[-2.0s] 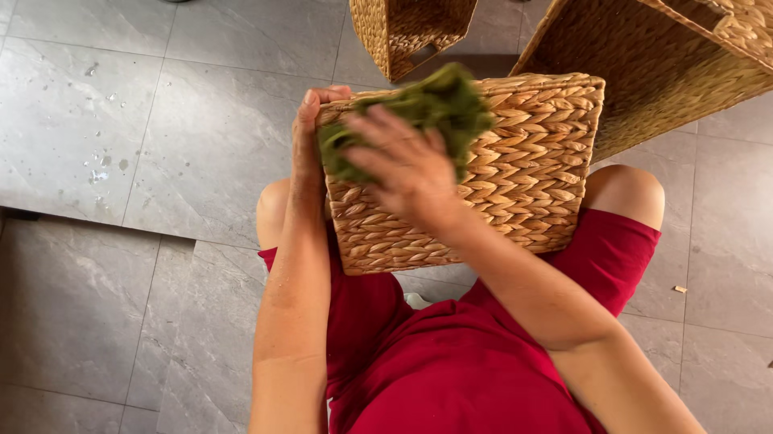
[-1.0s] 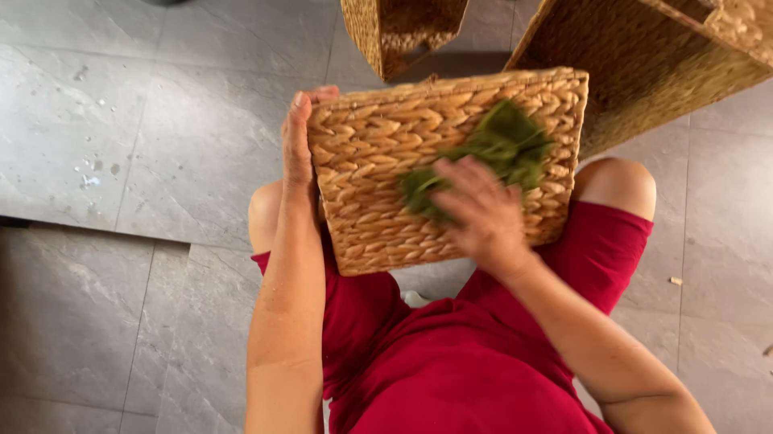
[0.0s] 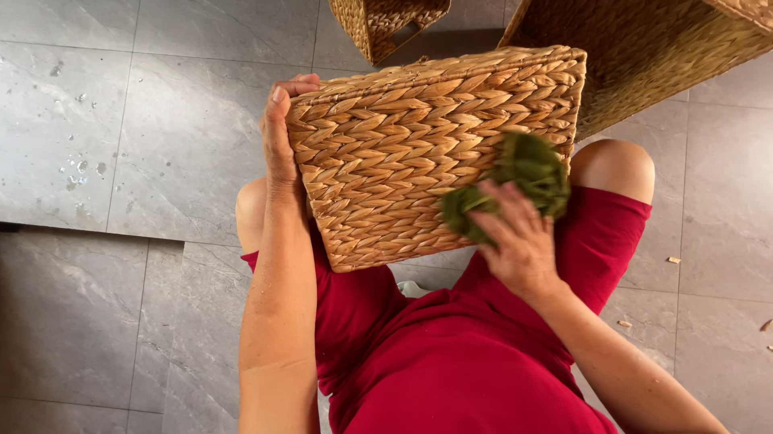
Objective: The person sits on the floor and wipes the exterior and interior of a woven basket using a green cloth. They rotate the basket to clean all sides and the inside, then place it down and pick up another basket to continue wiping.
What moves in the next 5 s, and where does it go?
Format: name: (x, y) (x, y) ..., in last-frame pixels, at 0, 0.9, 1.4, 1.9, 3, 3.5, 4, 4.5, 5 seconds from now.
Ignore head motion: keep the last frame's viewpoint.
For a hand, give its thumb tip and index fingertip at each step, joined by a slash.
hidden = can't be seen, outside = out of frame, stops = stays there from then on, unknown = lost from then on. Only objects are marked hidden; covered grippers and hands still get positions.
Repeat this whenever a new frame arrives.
green cloth: (510, 187) (559, 88) (349, 108) (548, 82) (542, 81) (318, 129) (521, 124) (585, 93) (479, 137)
right hand: (480, 246)/(472, 220) (526, 122)/(532, 97) (313, 175)/(291, 146) (528, 101)/(539, 71) (524, 104)/(536, 74) (294, 209)/(259, 174) (558, 110)/(577, 85) (626, 90)/(649, 51) (445, 147)/(442, 122)

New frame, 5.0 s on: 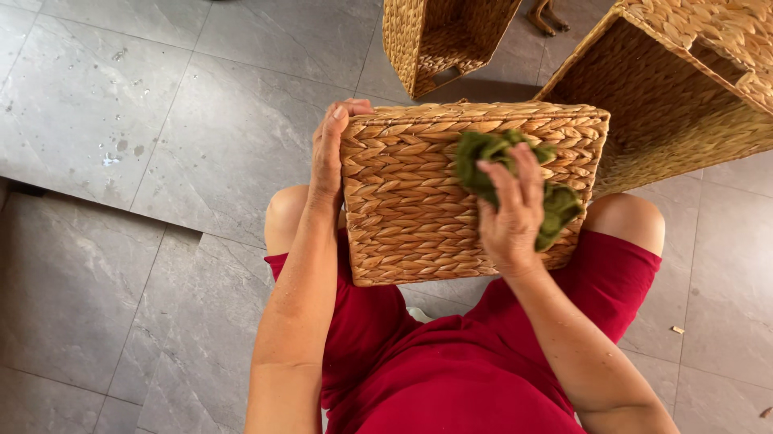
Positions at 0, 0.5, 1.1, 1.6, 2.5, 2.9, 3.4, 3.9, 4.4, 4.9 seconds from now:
woven rectangular basket: (471, 192) (477, 194) (476, 193) (474, 193) (472, 191) (465, 194) (460, 194) (456, 195) (453, 196) (467, 196)
green cloth: (513, 181) (423, 186) (498, 209) (440, 236) (384, 243) (536, 226) (374, 210) (545, 167) (383, 144) (557, 148)
left hand: (340, 113)/(365, 116) (339, 109)/(367, 114) (346, 108)/(371, 113) (339, 112)/(368, 116) (335, 110)/(364, 115) (337, 113)/(364, 118) (328, 116)/(356, 117) (336, 114)/(360, 118) (324, 116)/(354, 116) (338, 114)/(368, 119)
right hand: (479, 185)/(481, 161) (424, 216)/(405, 206) (464, 223)/(461, 209) (433, 266)/(419, 254) (381, 277)/(359, 269) (538, 237)/(539, 219) (360, 239)/(339, 226) (547, 162)/(556, 131) (390, 166)/(362, 150) (562, 146)/(563, 117)

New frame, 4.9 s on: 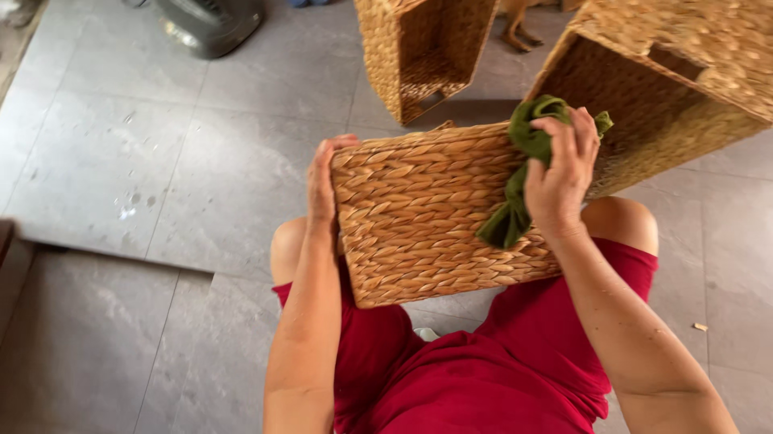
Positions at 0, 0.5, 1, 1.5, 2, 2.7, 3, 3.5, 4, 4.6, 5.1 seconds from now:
green cloth: (535, 157) (369, 185) (557, 166) (396, 204) (554, 181) (411, 235) (531, 204) (405, 273) (532, 246) (421, 246) (497, 200)
right hand: (541, 154)/(536, 127) (359, 207)/(328, 200) (582, 162)/(572, 138) (346, 223)/(318, 215) (569, 181)/(544, 166) (384, 260)/(348, 255) (530, 231)/(512, 216) (356, 311)/(337, 304) (527, 271)/(509, 248) (398, 274)/(369, 268) (467, 214)/(459, 186)

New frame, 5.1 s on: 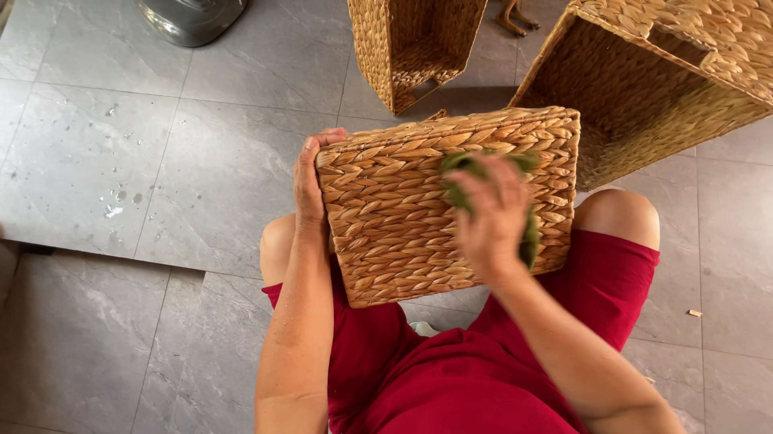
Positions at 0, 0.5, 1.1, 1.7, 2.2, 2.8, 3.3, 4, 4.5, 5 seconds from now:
green cloth: (493, 193) (434, 165) (403, 202) (555, 170) (397, 201) (529, 152) (428, 223) (457, 245) (508, 249) (421, 240)
right hand: (462, 208)/(454, 180) (435, 189)/(412, 179) (358, 212)/(324, 200) (582, 127)/(593, 101) (342, 232)/(315, 218) (505, 171)/(498, 146) (388, 269)/(362, 252) (404, 278)/(372, 260) (485, 267)/(468, 256) (373, 262)/(339, 257)

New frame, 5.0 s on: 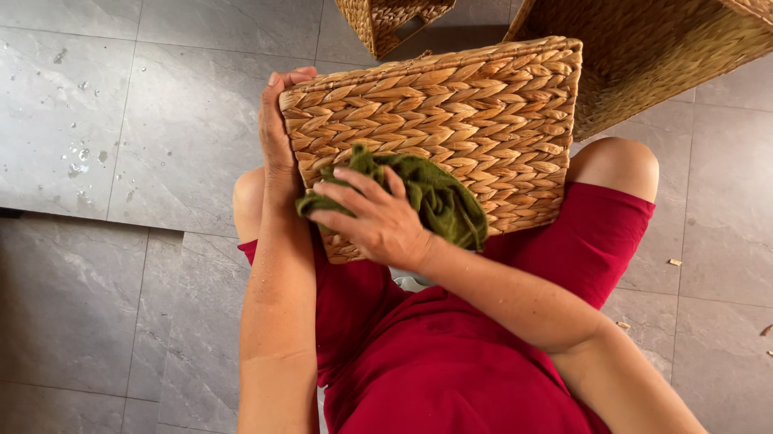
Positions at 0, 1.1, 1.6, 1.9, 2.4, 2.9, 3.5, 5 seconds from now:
woven rectangular basket: (432, 147) (424, 140) (458, 159) (473, 165) (472, 171) (455, 129) (444, 127) (444, 120)
green cloth: (405, 193) (569, 119) (583, 22) (584, 58) (605, 85) (642, 84) (648, 137) (433, 180)
left hand: (270, 81)/(302, 82) (259, 80)/(315, 74) (181, 92)/(241, 140) (239, 141)/(274, 161) (314, 160)/(308, 120) (272, 128)/(206, 43) (298, 144)/(282, 88) (305, 154)/(267, 74)
right hand: (354, 217)/(316, 212) (623, 38)/(592, 28) (616, 37)/(574, 46) (626, 36)/(586, 48) (637, 56)/(606, 70) (689, 59)/(639, 50) (705, 73)/(673, 50) (425, 186)/(429, 173)

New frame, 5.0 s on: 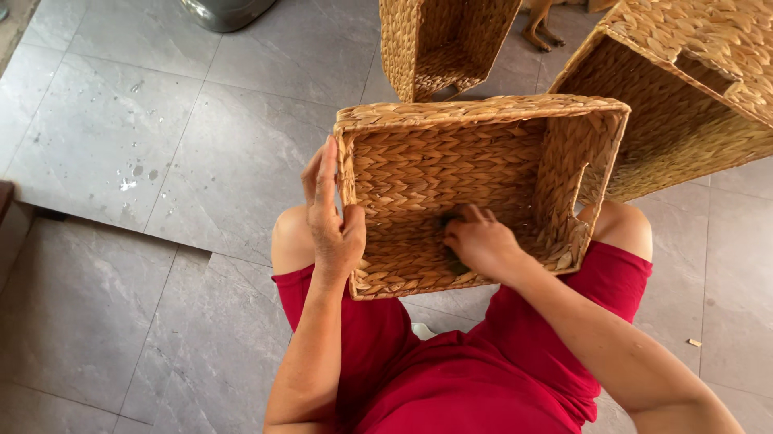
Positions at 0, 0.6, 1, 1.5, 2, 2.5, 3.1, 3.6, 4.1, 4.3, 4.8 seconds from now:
green cloth: (454, 239) (491, 235) (416, 243) (497, 232) (382, 249) (475, 235) (483, 228) (386, 240) (495, 233) (448, 239) (461, 232)
left hand: (347, 206)/(331, 142) (352, 208)/(341, 155) (354, 211)/(363, 171) (355, 216)/(363, 190) (353, 216)/(329, 180) (355, 219)/(342, 176) (359, 217)/(339, 183) (358, 212)/(337, 181) (360, 216)/(341, 183) (361, 214)/(343, 182) (356, 222)/(336, 190)
right hand: (446, 243)/(451, 232) (488, 233)/(500, 225) (411, 235)/(430, 238) (503, 240)/(505, 222) (377, 255)/(382, 236) (480, 235)/(482, 221) (497, 237)/(488, 219) (389, 257)/(382, 241) (513, 240)/(504, 225) (461, 244)/(459, 242) (473, 240)/(467, 223)

